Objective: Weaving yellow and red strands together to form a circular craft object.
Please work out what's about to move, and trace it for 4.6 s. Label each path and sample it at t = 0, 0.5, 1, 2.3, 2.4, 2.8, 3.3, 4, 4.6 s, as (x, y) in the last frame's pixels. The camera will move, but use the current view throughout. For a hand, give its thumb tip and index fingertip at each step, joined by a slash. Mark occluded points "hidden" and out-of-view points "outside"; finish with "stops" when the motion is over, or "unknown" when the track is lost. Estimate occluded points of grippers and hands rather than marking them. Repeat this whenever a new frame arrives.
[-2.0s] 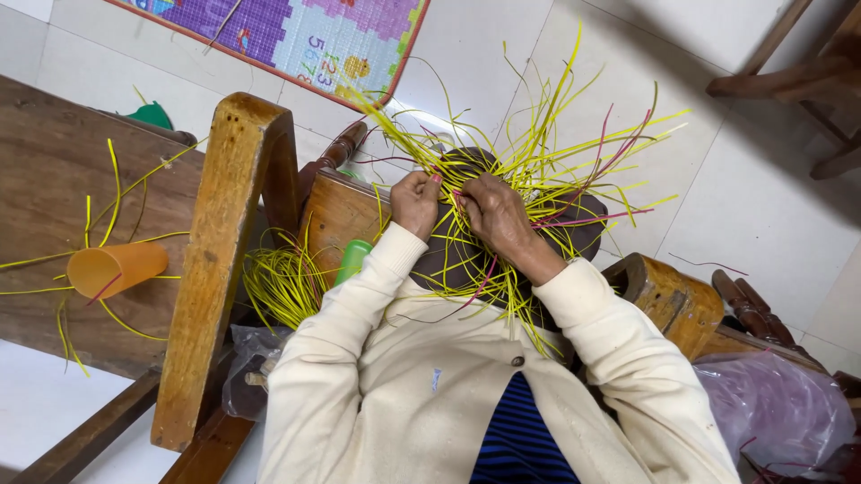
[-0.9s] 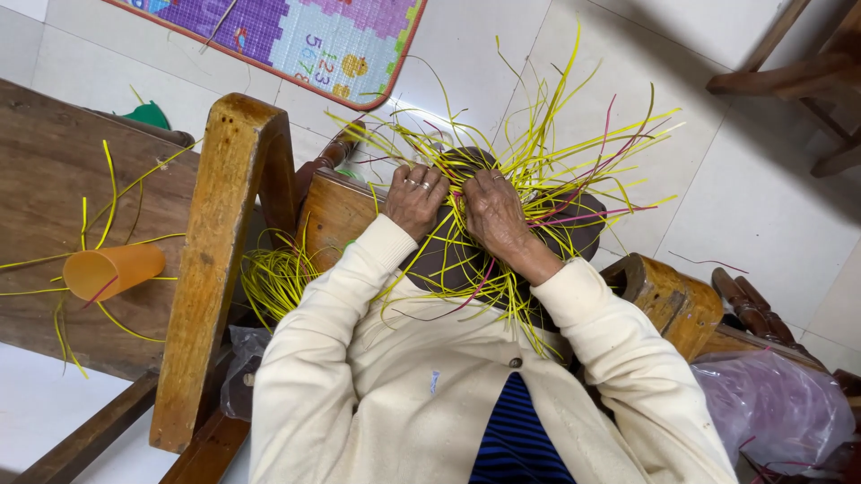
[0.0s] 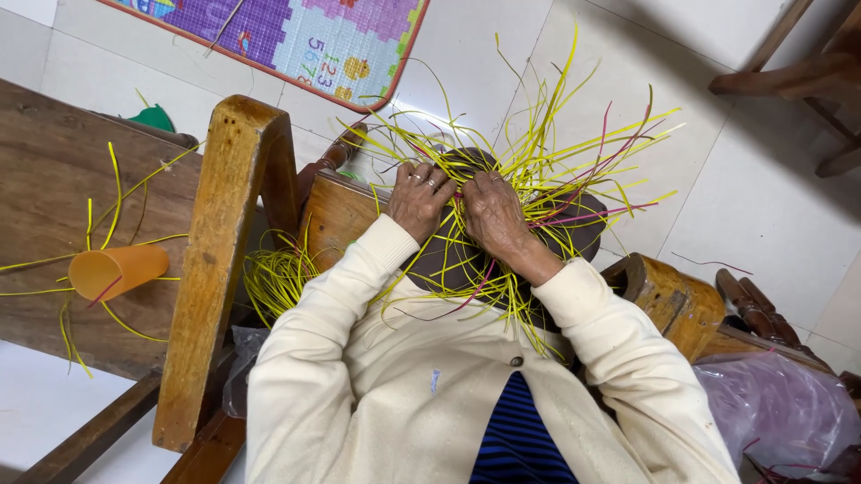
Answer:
left hand: (449, 186)/(456, 186) (448, 185)/(453, 184) (451, 190)/(452, 187) (447, 193)/(443, 185) (448, 195)/(445, 192) (450, 201)/(448, 197) (449, 204)/(453, 214) (452, 204)/(455, 204) (452, 204)/(455, 201)
right hand: (469, 201)/(470, 200) (469, 202)/(472, 200) (470, 202)/(471, 201) (467, 204)/(470, 204) (466, 204)/(470, 205) (466, 204)/(471, 205) (473, 199)/(469, 213) (470, 202)/(465, 207) (462, 203)/(451, 192)

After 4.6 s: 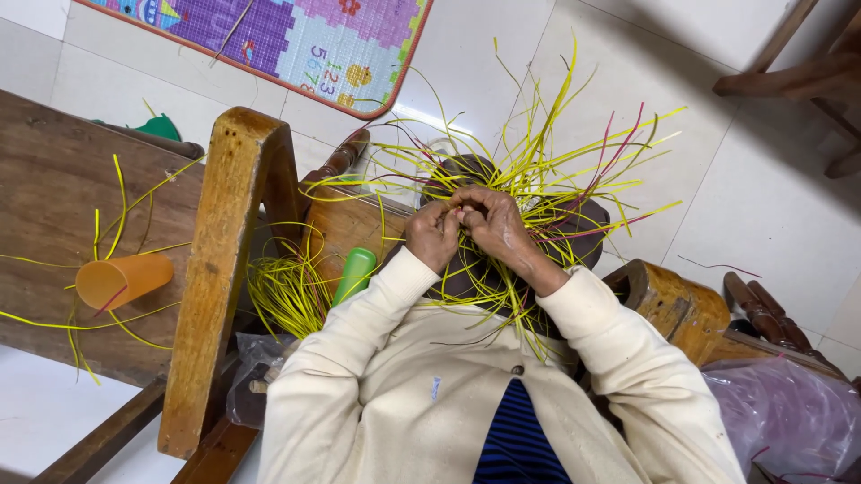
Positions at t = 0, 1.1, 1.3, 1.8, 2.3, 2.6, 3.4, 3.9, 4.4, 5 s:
right hand: (461, 210)/(450, 200) (461, 205)/(450, 203) (472, 197)/(450, 181) (474, 209)/(466, 214) (466, 205)/(466, 232) (468, 220)/(462, 225) (456, 195)/(451, 199) (463, 208)/(458, 203) (462, 213)/(451, 206) (462, 215)/(446, 203)

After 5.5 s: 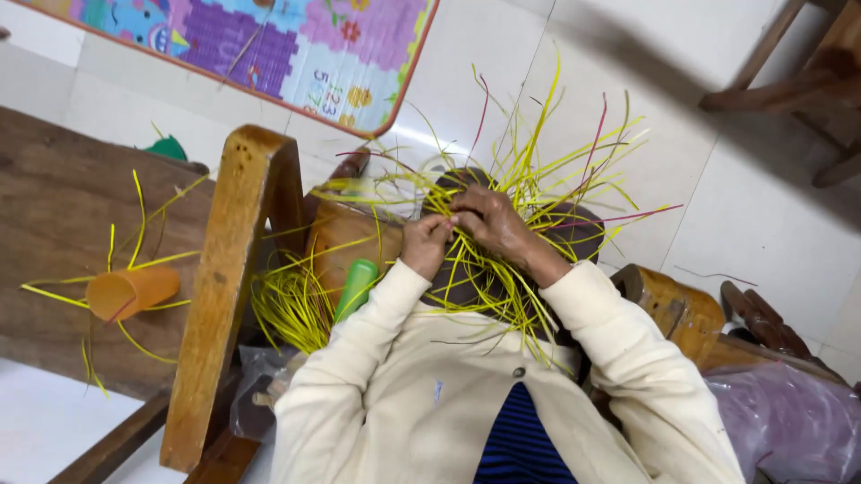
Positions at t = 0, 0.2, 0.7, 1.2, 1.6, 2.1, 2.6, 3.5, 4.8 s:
yellow and red woven piece with loose strands: (484, 231) (483, 231) (479, 230) (484, 228) (486, 227) (487, 228) (487, 225) (497, 219) (490, 211)
left hand: (448, 224)/(455, 231) (448, 227)/(453, 230) (447, 226)/(453, 221) (448, 217)/(452, 219) (446, 218)/(448, 219) (447, 221)/(444, 223) (430, 194)/(435, 192) (497, 242)/(489, 224) (468, 196)/(464, 194)
right hand: (454, 216)/(445, 204) (448, 220)/(441, 214) (460, 225)/(447, 220) (456, 239)/(459, 231) (460, 237)/(465, 233) (462, 236)/(468, 235) (460, 236)/(468, 237) (463, 228)/(463, 240) (467, 244)/(475, 242)

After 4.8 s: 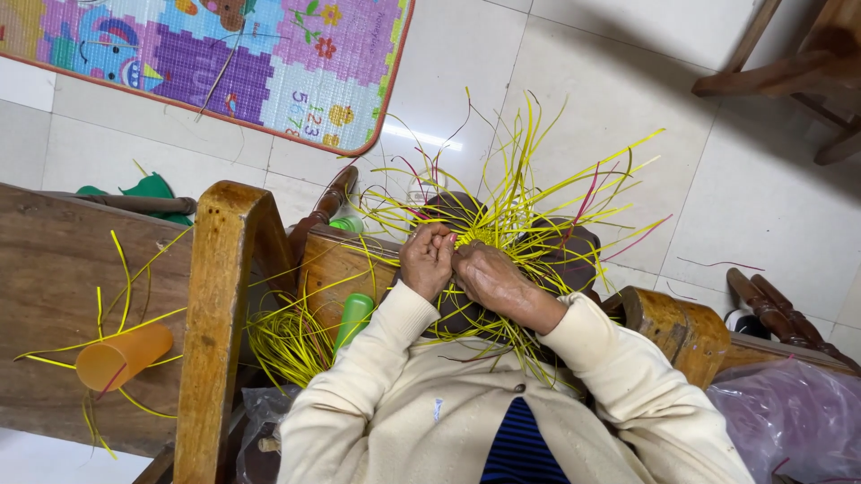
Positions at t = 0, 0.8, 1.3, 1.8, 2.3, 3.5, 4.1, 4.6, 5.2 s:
yellow and red woven piece with loose strands: (478, 245) (479, 244) (478, 245) (479, 245) (479, 246) (487, 277) (484, 264) (484, 257) (479, 253)
right hand: (457, 278)/(466, 274) (457, 279)/(467, 274) (456, 276)/(464, 271) (457, 277)/(464, 272) (457, 275)/(463, 271) (832, 439)/(855, 433) outside outside outside

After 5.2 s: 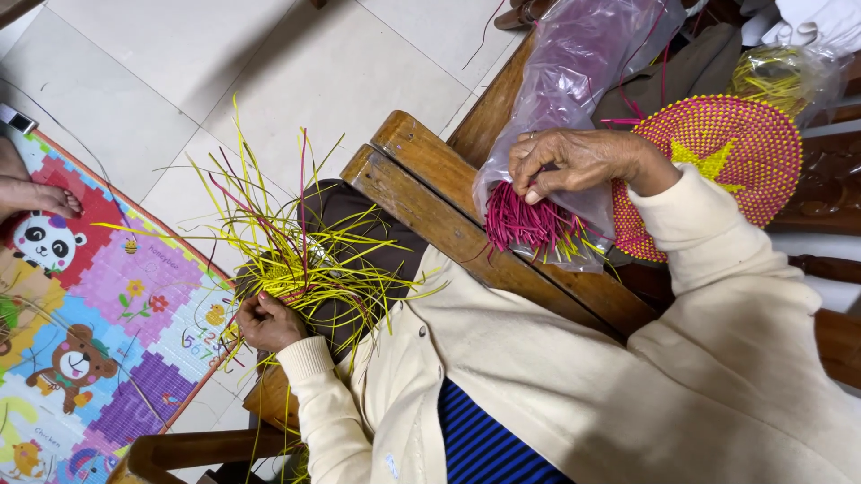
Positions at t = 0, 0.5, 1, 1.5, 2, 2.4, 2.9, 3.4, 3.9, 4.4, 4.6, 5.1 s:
single red strand: hidden hidden hidden hidden hidden hidden hidden (135, 422) (126, 182) (182, 323) (192, 321) (201, 334)
left hand: (259, 294)/(255, 301) (257, 294)/(254, 301) (257, 295)/(255, 301) (256, 295)/(254, 302) (256, 295)/(255, 302) (258, 300)/(256, 305) (205, 393)/(221, 342) (175, 440)/(177, 432) (144, 452)/(137, 443) (192, 328)/(193, 318) (210, 320)/(207, 316) (220, 326)/(221, 323)
right hand: (525, 205)/(524, 203) (552, 197)/(563, 182) (551, 222)/(573, 205) (548, 195)/(562, 185) (538, 204)/(540, 198) (551, 208)/(532, 199) (224, 406)/(199, 437) (75, 375)/(86, 388) (131, 121)/(86, 123) (216, 313)/(208, 315) (225, 305)/(220, 317) (232, 338)/(241, 346)

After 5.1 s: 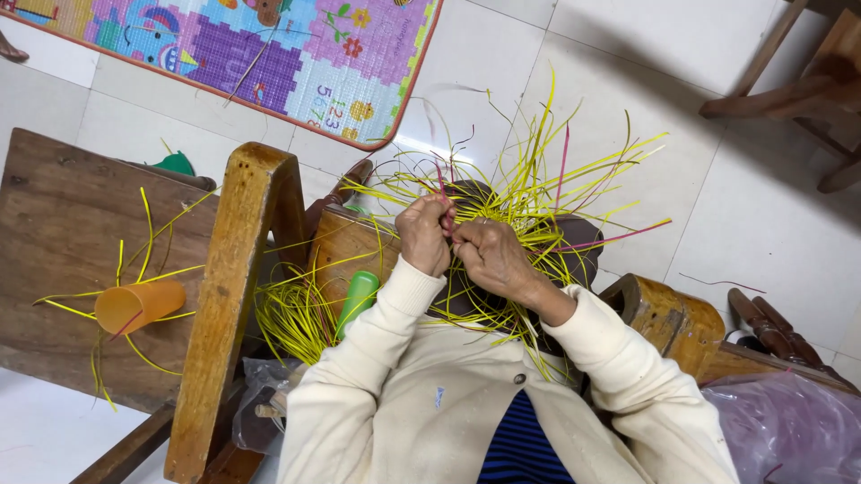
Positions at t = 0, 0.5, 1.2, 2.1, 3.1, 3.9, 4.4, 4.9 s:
single red strand: (443, 196) (423, 221) (428, 246) (452, 232) (524, 150) (523, 167) (498, 212) (543, 198)
left hand: (445, 202)/(450, 203) (415, 189)/(419, 187) (411, 177)/(415, 177) (427, 182)/(435, 179) (411, 156)/(424, 164) (442, 236)/(452, 234) (441, 246)/(456, 247) (441, 313)/(455, 325)
right hand: (463, 241)/(457, 252) (437, 283)/(443, 296) (444, 283)/(446, 292) (456, 243)/(448, 249) (523, 185)/(521, 184) (490, 183)/(504, 187) (458, 242)/(457, 242) (624, 119)/(629, 121)

